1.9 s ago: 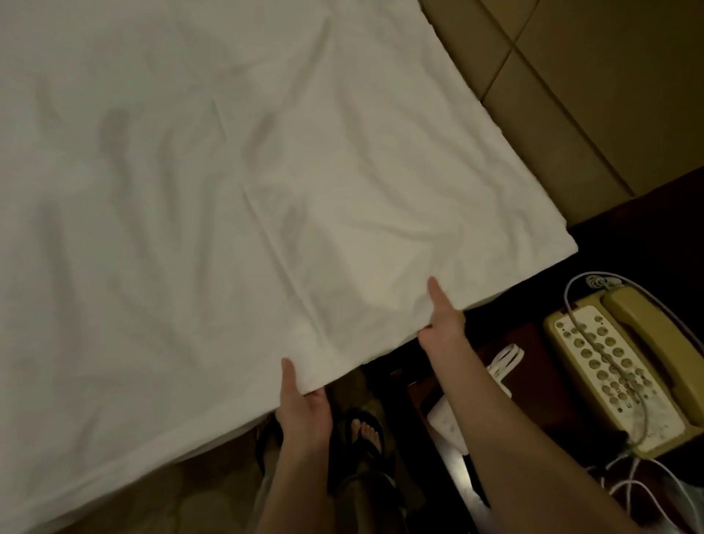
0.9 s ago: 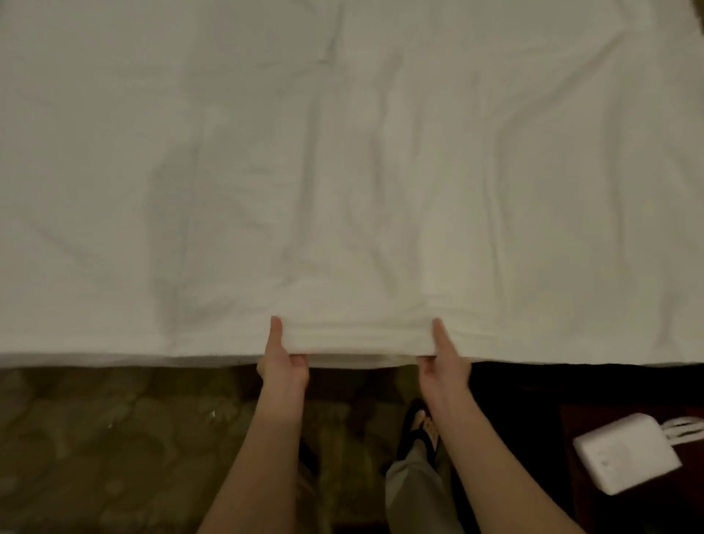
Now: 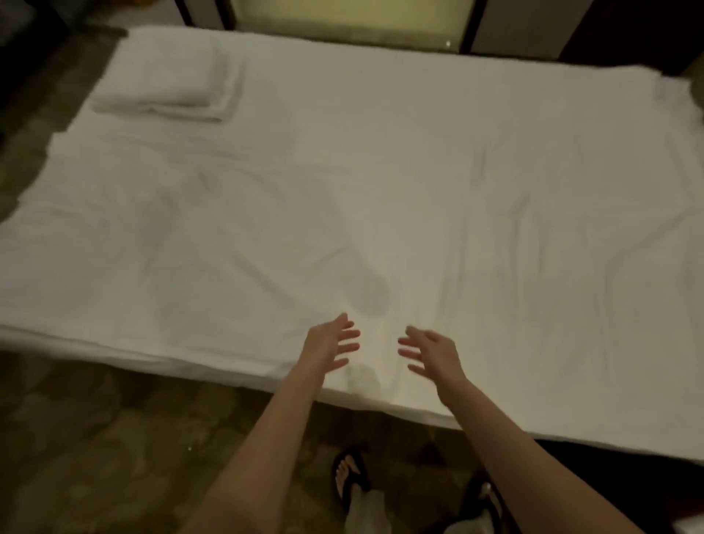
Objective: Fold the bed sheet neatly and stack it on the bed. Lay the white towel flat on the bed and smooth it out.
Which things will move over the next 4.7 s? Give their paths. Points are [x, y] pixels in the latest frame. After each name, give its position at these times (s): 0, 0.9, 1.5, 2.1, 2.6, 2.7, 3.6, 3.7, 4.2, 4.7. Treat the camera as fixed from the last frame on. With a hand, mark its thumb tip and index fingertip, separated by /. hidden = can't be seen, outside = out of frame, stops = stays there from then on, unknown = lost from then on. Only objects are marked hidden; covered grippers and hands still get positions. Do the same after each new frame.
left hand: [346, 315]/[355, 326] outside outside outside outside outside outside outside outside outside
right hand: [406, 327]/[403, 334] [58, 181]/[114, 166] outside outside outside outside outside outside outside outside

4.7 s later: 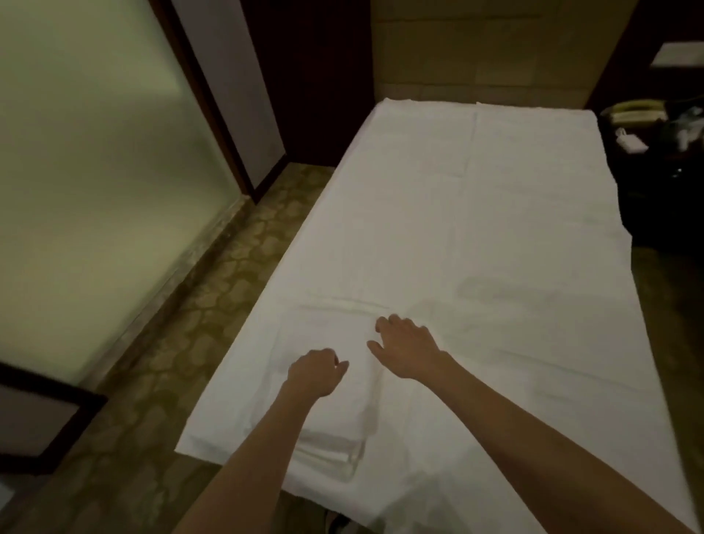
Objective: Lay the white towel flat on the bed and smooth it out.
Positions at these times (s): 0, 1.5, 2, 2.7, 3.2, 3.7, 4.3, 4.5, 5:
white bed sheet: [456, 253] [456, 253] [456, 253] [456, 253] [371, 316] [360, 316] [399, 301] [444, 303] [510, 313]
stack of folded white linens: [324, 380] [375, 357] [534, 425] [544, 431] stops
left hand: [345, 359]/[332, 363] [350, 355]/[343, 338] [497, 404]/[486, 388] [343, 410]/[342, 404] [229, 399]/[207, 391] [227, 391]/[224, 393] [368, 402]/[368, 394] [444, 425]/[440, 423] [527, 475]/[527, 468]
right hand: [367, 337]/[379, 326] [406, 363]/[419, 350] [576, 421]/[597, 416] [413, 398]/[419, 380] [307, 407]/[323, 396] [297, 394]/[313, 385] [356, 365]/[359, 371] [429, 365]/[428, 374] [551, 409]/[558, 417]

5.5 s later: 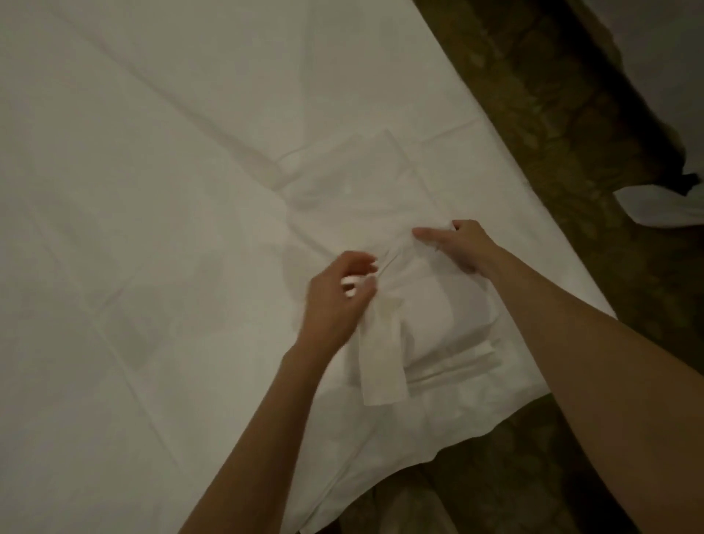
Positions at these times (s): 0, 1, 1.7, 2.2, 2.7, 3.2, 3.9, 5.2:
white bed sheet: [242, 143] [178, 56] stops
stack of folded white linens: [396, 253] [372, 264] [297, 131] [16, 392] [66, 451] [62, 467] stops
left hand: [375, 275]/[375, 261] [312, 274]/[323, 288] [160, 153]/[161, 138] outside outside outside unknown
right hand: [412, 228]/[432, 232] [408, 232]/[422, 234] [325, 46]/[356, 20] outside/[18, 342] [55, 458]/[97, 418] outside unknown

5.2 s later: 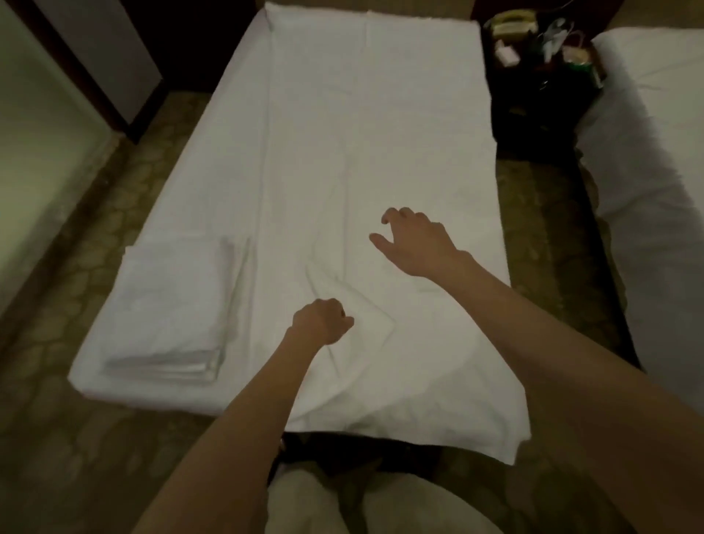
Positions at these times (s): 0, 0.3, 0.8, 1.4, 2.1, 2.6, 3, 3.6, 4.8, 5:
white bed sheet: [380, 176] [380, 176] [382, 269] [385, 264] [385, 253] [390, 253] [418, 270] [430, 288] [411, 324] [407, 326]
left hand: [351, 317]/[338, 319] [364, 363]/[348, 346] [355, 352]/[344, 339] [404, 292]/[366, 287] [445, 305]/[438, 309] [494, 336]/[485, 339] [533, 397]/[519, 393] [521, 431]/[512, 437] [354, 417]/[358, 423] [319, 411]/[325, 411]
right hand: [371, 232]/[386, 217] [386, 313]/[396, 307] [379, 324]/[385, 320] [400, 368]/[404, 363] [434, 344]/[433, 342] [488, 362]/[482, 371] [511, 423]/[506, 426] [511, 449]/[510, 451] [452, 436]/[450, 437] [421, 427]/[425, 426]

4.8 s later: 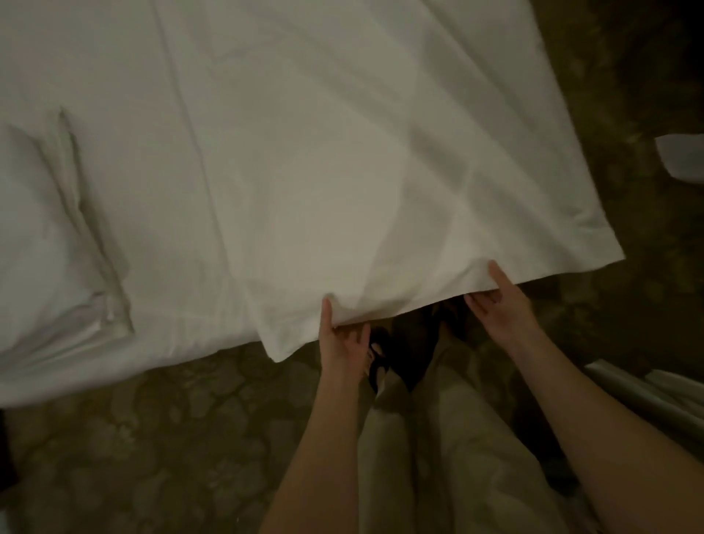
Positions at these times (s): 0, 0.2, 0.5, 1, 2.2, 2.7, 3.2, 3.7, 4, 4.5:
white bed sheet: [374, 132] [377, 131] [391, 133] [388, 125] [326, 129] [319, 140] [325, 125] outside stops
left hand: [332, 298]/[346, 301] [279, 312]/[292, 307] [246, 325]/[260, 316] [265, 338]/[282, 328] [450, 281]/[449, 281] [461, 275]/[455, 280] [471, 296]/[482, 304] [340, 34]/[357, 106] outside/[72, 57] unknown
right hand: [483, 264]/[481, 266] [432, 272]/[440, 267] [419, 289]/[424, 288] [445, 276]/[449, 279] [586, 225]/[575, 231] [589, 234]/[580, 236] [619, 233]/[617, 229] outside unknown

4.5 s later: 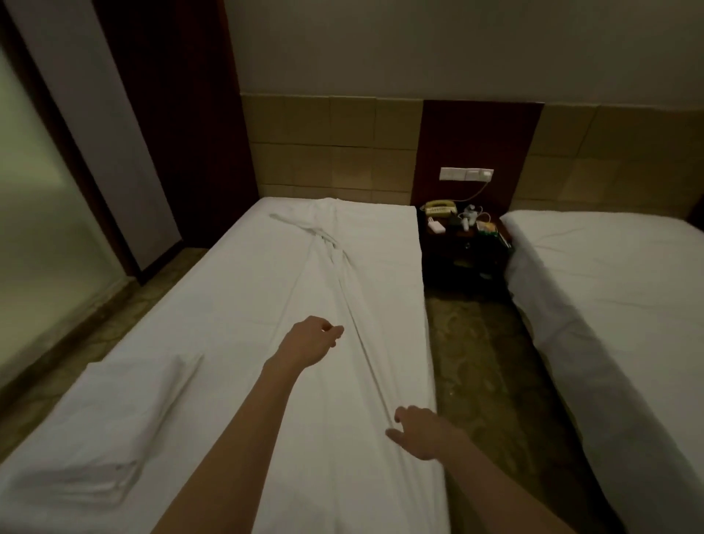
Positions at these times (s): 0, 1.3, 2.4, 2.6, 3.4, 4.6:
white bed sheet: [352, 319] [352, 319] [352, 319] [352, 319] [352, 319] [330, 309]
left hand: [341, 327]/[336, 339] [419, 265]/[410, 278] [383, 240]/[379, 250] [385, 263]/[383, 273] [371, 323]/[375, 324] [321, 319]/[321, 322]
right hand: [386, 425]/[398, 409] [444, 291]/[439, 289] [402, 252]/[398, 253] [393, 255]/[390, 258] [361, 289]/[367, 292] [312, 267]/[312, 279]

